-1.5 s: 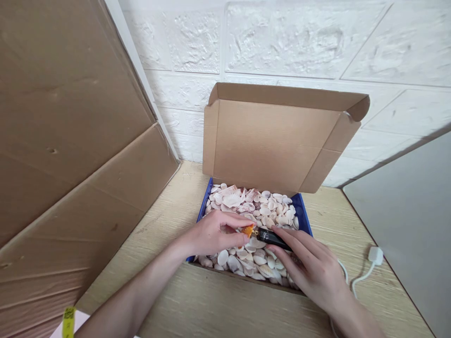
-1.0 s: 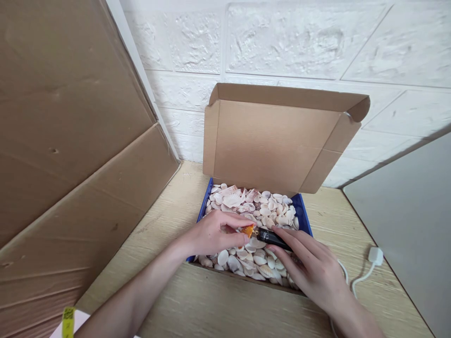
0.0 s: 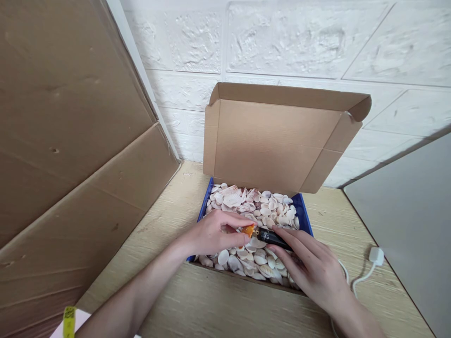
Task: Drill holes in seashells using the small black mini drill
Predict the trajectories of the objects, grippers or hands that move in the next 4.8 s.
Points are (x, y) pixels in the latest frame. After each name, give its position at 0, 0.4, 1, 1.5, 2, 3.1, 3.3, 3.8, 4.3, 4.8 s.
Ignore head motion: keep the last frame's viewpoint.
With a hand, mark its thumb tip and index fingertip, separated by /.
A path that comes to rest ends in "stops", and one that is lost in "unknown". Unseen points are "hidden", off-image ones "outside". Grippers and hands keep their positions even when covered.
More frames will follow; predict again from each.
orange scallop shell: (248, 230) (248, 231) (248, 230) (240, 215) (241, 222) (243, 224) (244, 225) stops
small black mini drill: (273, 238) (273, 239) (273, 239) (281, 233) (283, 232) (284, 234) (285, 233) (285, 234) stops
left hand: (251, 239)/(261, 225) (251, 239)/(262, 225) (251, 239)/(262, 226) (245, 216)/(253, 207) (242, 217)/(253, 210) (247, 222)/(256, 213) (248, 224)/(256, 216) (250, 236)/(256, 223) stops
right hand: (275, 248)/(272, 228) (275, 247)/(272, 228) (274, 247)/(272, 228) (282, 240)/(279, 223) (282, 239)/(282, 223) (281, 240)/(282, 223) (283, 239)/(284, 223) (284, 239)/(283, 224) (289, 242)/(287, 227) (282, 241)/(280, 226)

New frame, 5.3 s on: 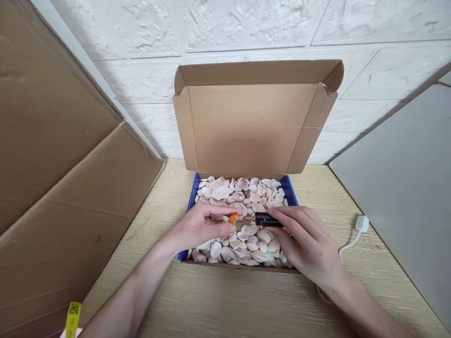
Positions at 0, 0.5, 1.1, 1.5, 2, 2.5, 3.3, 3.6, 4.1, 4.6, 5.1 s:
orange scallop shell: (233, 219) (233, 221) (235, 222) (236, 220) (233, 216) (228, 212) (226, 210) (226, 211) stops
small black mini drill: (271, 221) (270, 222) (267, 225) (261, 226) (263, 223) (265, 220) stops
left hand: (238, 227)/(241, 212) (239, 229)/(243, 212) (240, 233)/(245, 216) (241, 230)/(246, 214) (238, 220)/(243, 207) (235, 213)/(241, 202) (225, 206)/(236, 194) (224, 207)/(234, 197) (224, 209)/(235, 197) (227, 211)/(237, 199) (231, 213)/(239, 201)
right hand: (272, 225)/(267, 213) (268, 228)/(265, 214) (263, 232)/(260, 214) (262, 236)/(257, 214) (264, 231)/(258, 212) (265, 228)/(261, 208) stops

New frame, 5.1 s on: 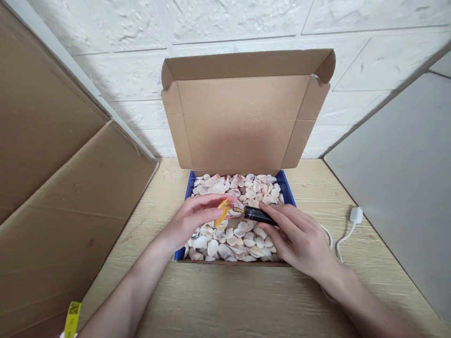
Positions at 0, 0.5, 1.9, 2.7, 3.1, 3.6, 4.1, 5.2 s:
right hand: (263, 224)/(259, 205) (264, 224)/(260, 206) (264, 223)/(260, 205) (266, 222)/(261, 202) (270, 219)/(264, 202) (274, 218)/(265, 202) (267, 221)/(262, 204) (267, 220)/(263, 204)

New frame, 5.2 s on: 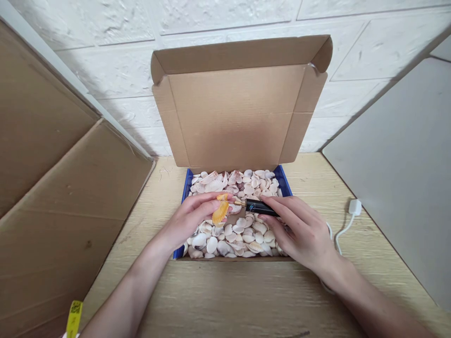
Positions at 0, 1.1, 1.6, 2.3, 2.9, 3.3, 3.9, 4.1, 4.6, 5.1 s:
orange scallop shell: (221, 210) (226, 219) (228, 214) (217, 203) (217, 207) (220, 208) (226, 214) (224, 215) (222, 211) (220, 206)
small black mini drill: (263, 207) (261, 213) (256, 216) (261, 209) stops
left hand: (222, 201)/(233, 192) (234, 216)/(241, 213) (236, 222)/(242, 207) (218, 198)/(227, 191) (215, 200)/(228, 192) (217, 203)/(230, 192) (233, 214)/(241, 207) (229, 210)/(237, 204) (221, 205)/(232, 195) (217, 202)/(226, 192)
right hand: (265, 215)/(261, 199) (274, 216)/(262, 205) (258, 224)/(253, 206) (262, 217)/(259, 200) (262, 218)/(261, 201) (263, 218)/(260, 201) (268, 218)/(262, 204) (269, 216)/(263, 202) (267, 217)/(262, 200) (264, 216)/(260, 200)

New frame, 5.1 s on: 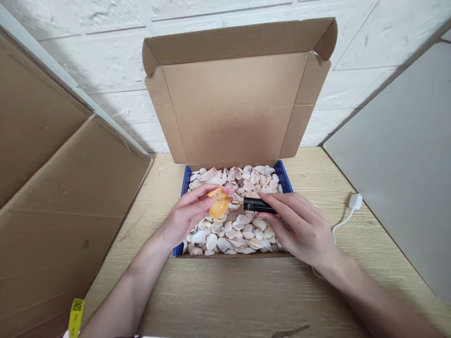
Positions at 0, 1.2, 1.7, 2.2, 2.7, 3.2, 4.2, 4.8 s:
orange scallop shell: (219, 203) (223, 208) (225, 209) (224, 210) (227, 214) (225, 209) (229, 215) (227, 204)
left hand: (216, 199)/(225, 188) (218, 204)/(230, 193) (221, 207)/(232, 193) (220, 208)/(230, 194) (232, 216)/(238, 203) (226, 210)/(233, 194) (231, 218)/(238, 202) (227, 210)/(232, 196)

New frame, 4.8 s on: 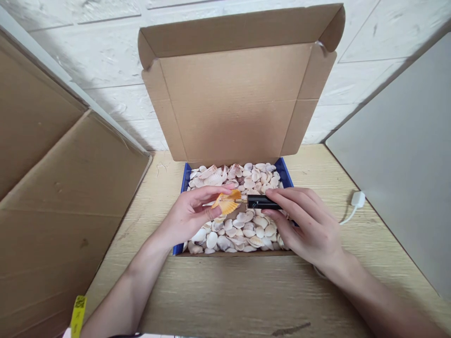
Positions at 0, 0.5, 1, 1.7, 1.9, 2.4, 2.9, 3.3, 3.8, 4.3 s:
left hand: (227, 208)/(233, 193) (228, 212)/(235, 195) (230, 215)/(237, 197) (225, 207)/(232, 191) (226, 210)/(233, 191) (226, 209)/(231, 191) (226, 207)/(231, 193) (228, 211)/(232, 192) (232, 214)/(235, 197) (223, 203)/(228, 185)

